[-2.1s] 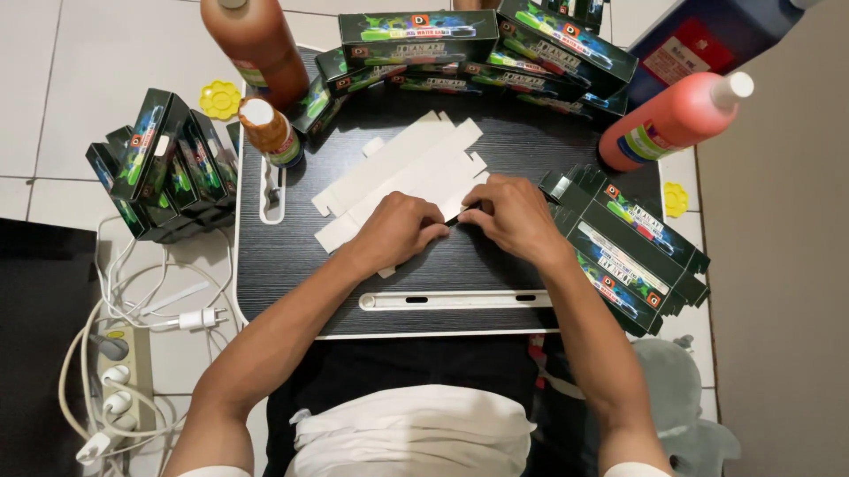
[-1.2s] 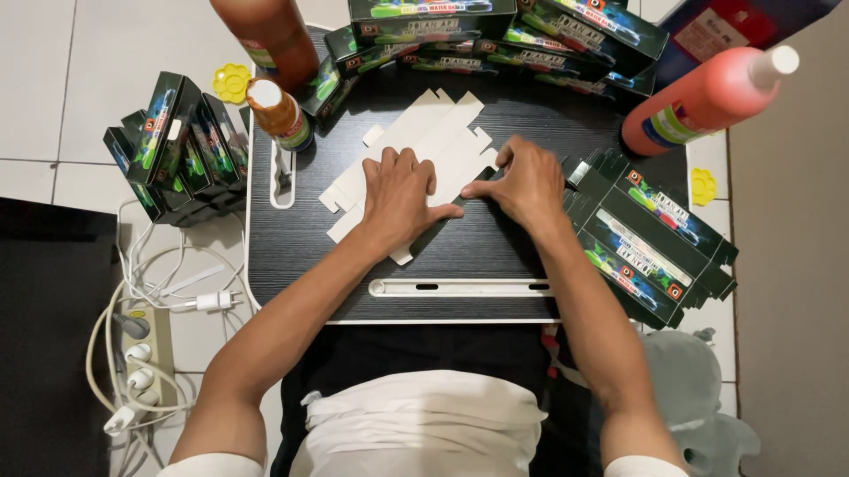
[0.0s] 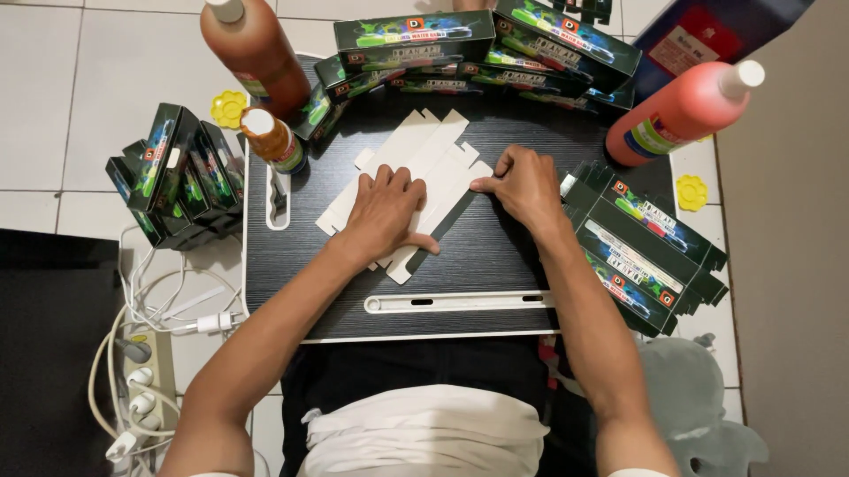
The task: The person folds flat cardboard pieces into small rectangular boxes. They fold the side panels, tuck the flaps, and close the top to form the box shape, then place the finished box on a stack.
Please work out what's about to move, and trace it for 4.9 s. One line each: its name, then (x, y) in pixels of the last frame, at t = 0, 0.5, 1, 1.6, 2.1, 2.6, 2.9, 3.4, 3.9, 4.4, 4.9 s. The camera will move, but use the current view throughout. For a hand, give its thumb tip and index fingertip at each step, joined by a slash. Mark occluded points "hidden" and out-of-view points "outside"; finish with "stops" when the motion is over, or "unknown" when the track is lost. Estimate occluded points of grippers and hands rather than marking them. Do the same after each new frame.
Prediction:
flat cardboard box blank, dark green printed with white inside: (409, 193) (408, 191) (408, 192) (407, 191) (414, 198) (419, 203) stops
left hand: (436, 252)/(417, 207) (413, 279)/(416, 210) (413, 278)/(416, 210) (430, 265)/(422, 212) (458, 217)/(447, 215) (434, 209)/(430, 185) (453, 215)/(435, 193) (450, 220)/(435, 193) (468, 189)/(433, 179) (440, 250)/(429, 195) (428, 283)/(429, 198)
right hand: (473, 185)/(497, 174) (481, 176)/(497, 176) (466, 193)/(497, 172) (479, 174)/(492, 174) (491, 156)/(498, 148) (447, 196)/(462, 162) (450, 197)/(469, 167) (464, 163)/(488, 162) (468, 162)/(490, 163) (469, 162)/(490, 163) (461, 167)/(491, 165)

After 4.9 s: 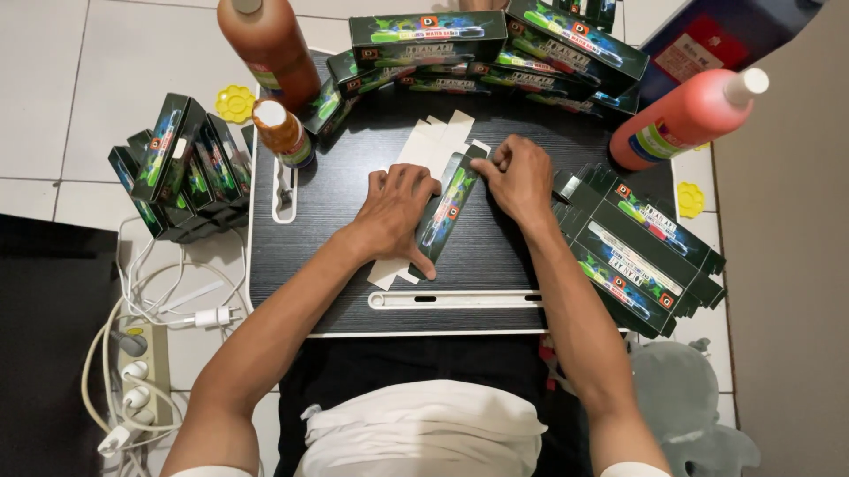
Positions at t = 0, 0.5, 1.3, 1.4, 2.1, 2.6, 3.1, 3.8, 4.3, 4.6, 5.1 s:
left hand: (433, 281)/(436, 197) (430, 281)/(436, 198) (466, 222)/(441, 176) (464, 222)/(441, 190) (447, 192)/(428, 172) (447, 199)/(445, 166) (450, 215)/(448, 177) (471, 206)/(446, 174) (440, 269)/(449, 176) (434, 279)/(449, 174) (452, 246)/(447, 179)
right hand: (468, 167)/(497, 166) (469, 177)/(502, 167) (479, 159)/(501, 160) (480, 159)/(501, 158) (468, 168)/(488, 154) (464, 179)/(484, 160) (470, 173)/(498, 169) (468, 178)/(495, 175) (470, 178)/(495, 175) (471, 178)/(496, 174) (458, 201)/(495, 172)

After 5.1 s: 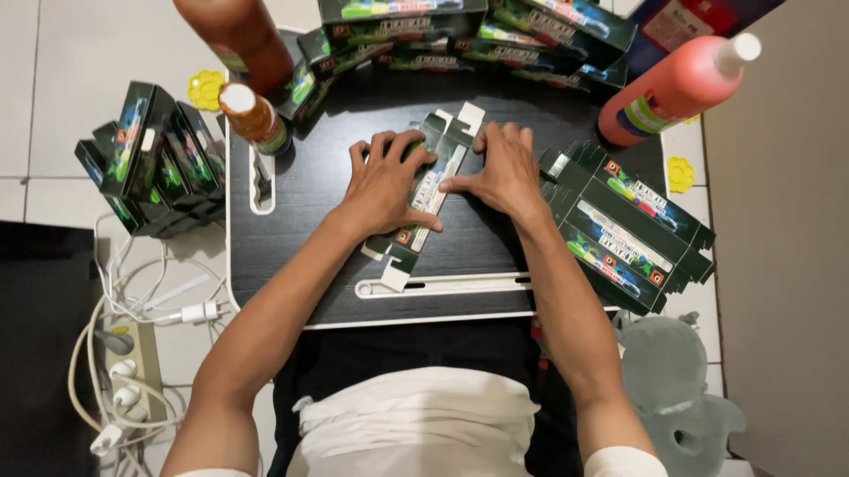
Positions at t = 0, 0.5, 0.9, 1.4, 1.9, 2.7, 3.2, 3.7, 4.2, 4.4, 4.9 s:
flat cardboard box blank, dark green printed with white inside: (421, 196) (419, 198) (420, 195) (421, 190) (422, 188) (459, 177) (442, 173) (400, 163) (411, 188) stops
left hand: (438, 231)/(431, 162) (435, 234)/(430, 164) (444, 220)/(416, 127) (442, 189)/(402, 115) (449, 186)/(421, 117) (372, 177)/(417, 138) (423, 204)/(416, 202) (405, 205)/(408, 187) (425, 201)/(420, 167) (422, 208)/(419, 178) (440, 194)/(421, 175)
right hand: (443, 184)/(480, 152) (455, 157)/(481, 152) (459, 143)/(482, 150) (453, 137)/(484, 149) (454, 130)/(459, 141) (482, 130)/(475, 107) (434, 142)/(422, 118) (445, 175)/(452, 152) (429, 193)/(436, 163) (436, 184)/(469, 152) (465, 142)/(486, 142)

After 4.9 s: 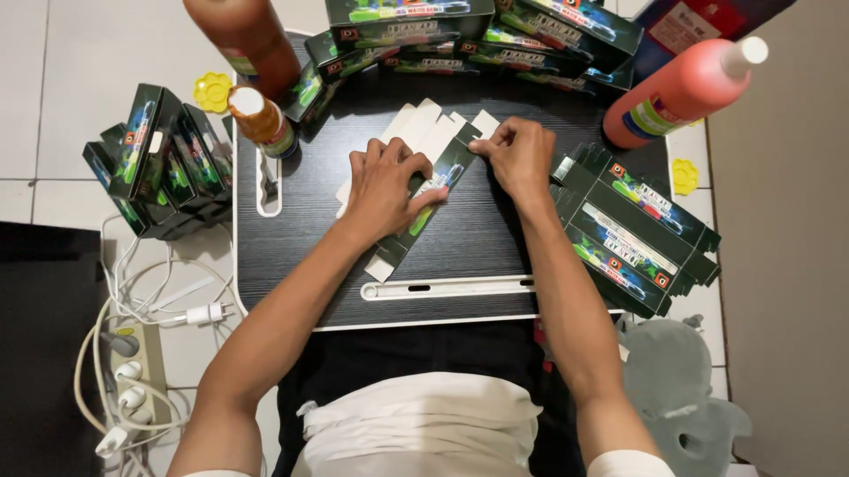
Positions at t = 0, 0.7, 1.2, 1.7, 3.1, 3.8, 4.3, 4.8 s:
flat cardboard box blank, dark green printed with white inside: (415, 187) (414, 187) (415, 186) (415, 186) (416, 185) (416, 185) (436, 177) (446, 178)
left hand: (444, 198)/(425, 179) (419, 245)/(403, 163) (424, 247)/(407, 161) (438, 223)/(406, 159) (441, 201)/(431, 184) (440, 191)/(430, 183) (406, 162)/(405, 156) (423, 171)/(407, 140)
right hand: (469, 146)/(490, 147) (458, 162)/(490, 147) (459, 162)/(490, 147) (458, 161)/(490, 147) (432, 171)/(451, 151) (461, 140)/(476, 136) (522, 118)/(515, 91) (463, 156)/(489, 118)

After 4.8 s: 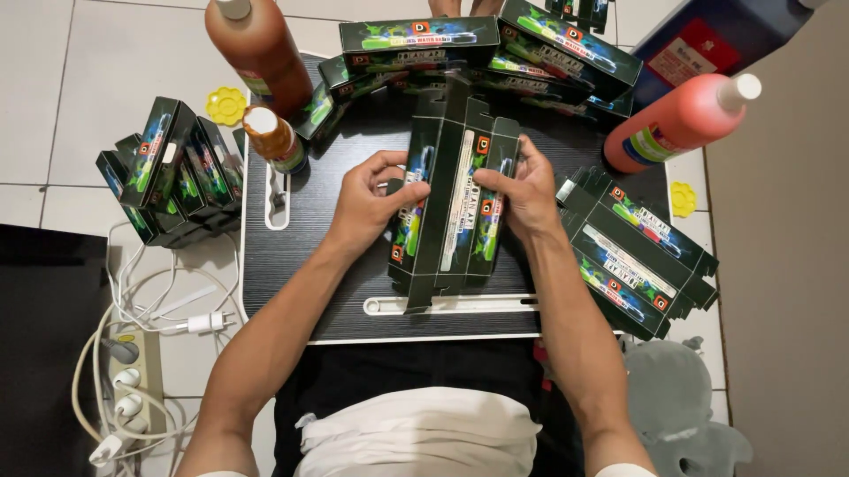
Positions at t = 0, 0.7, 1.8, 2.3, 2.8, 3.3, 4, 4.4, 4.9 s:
flat cardboard box blank, dark green printed with white inside: (451, 196) (439, 220) (428, 230) (429, 233) (437, 225) (443, 214) (438, 221) stops
left hand: (429, 189)/(414, 158) (420, 190)/(434, 168) (435, 234)/(424, 207) (423, 250)/(401, 220) (404, 216)/(400, 208) (413, 197)/(411, 198) (419, 219)/(416, 192) (419, 218)/(422, 185) (415, 226)/(419, 198)
right hand: (468, 175)/(494, 139) (467, 185)/(469, 143) (455, 214)/(438, 197) (457, 202)/(450, 184) (460, 218)/(447, 161) (477, 181)/(471, 177) (461, 201)/(463, 186) (441, 213)/(441, 184) (447, 211)/(444, 207)

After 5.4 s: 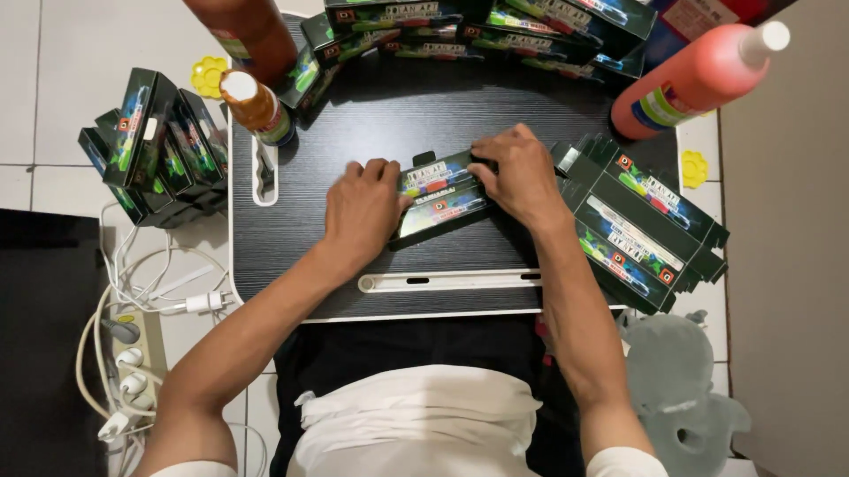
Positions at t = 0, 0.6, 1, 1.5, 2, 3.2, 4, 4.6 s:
flat cardboard box blank, dark green printed with white inside: (436, 197) (433, 198) (444, 205) (443, 178) (453, 174) (433, 202) (437, 202) (443, 167)
left hand: (408, 203)/(394, 170) (396, 142)/(394, 148) (431, 167)/(431, 141) (408, 159)/(379, 100) (412, 173)/(421, 156) (412, 147)/(415, 150) (412, 164)/(402, 145) (401, 139)/(409, 145)
right hand: (472, 168)/(471, 150) (479, 173)/(482, 179) (482, 161)/(496, 170) (469, 167)/(463, 158) (428, 230)/(442, 200) (463, 155)/(460, 155) (478, 167)/(477, 147) (497, 149)/(497, 152)

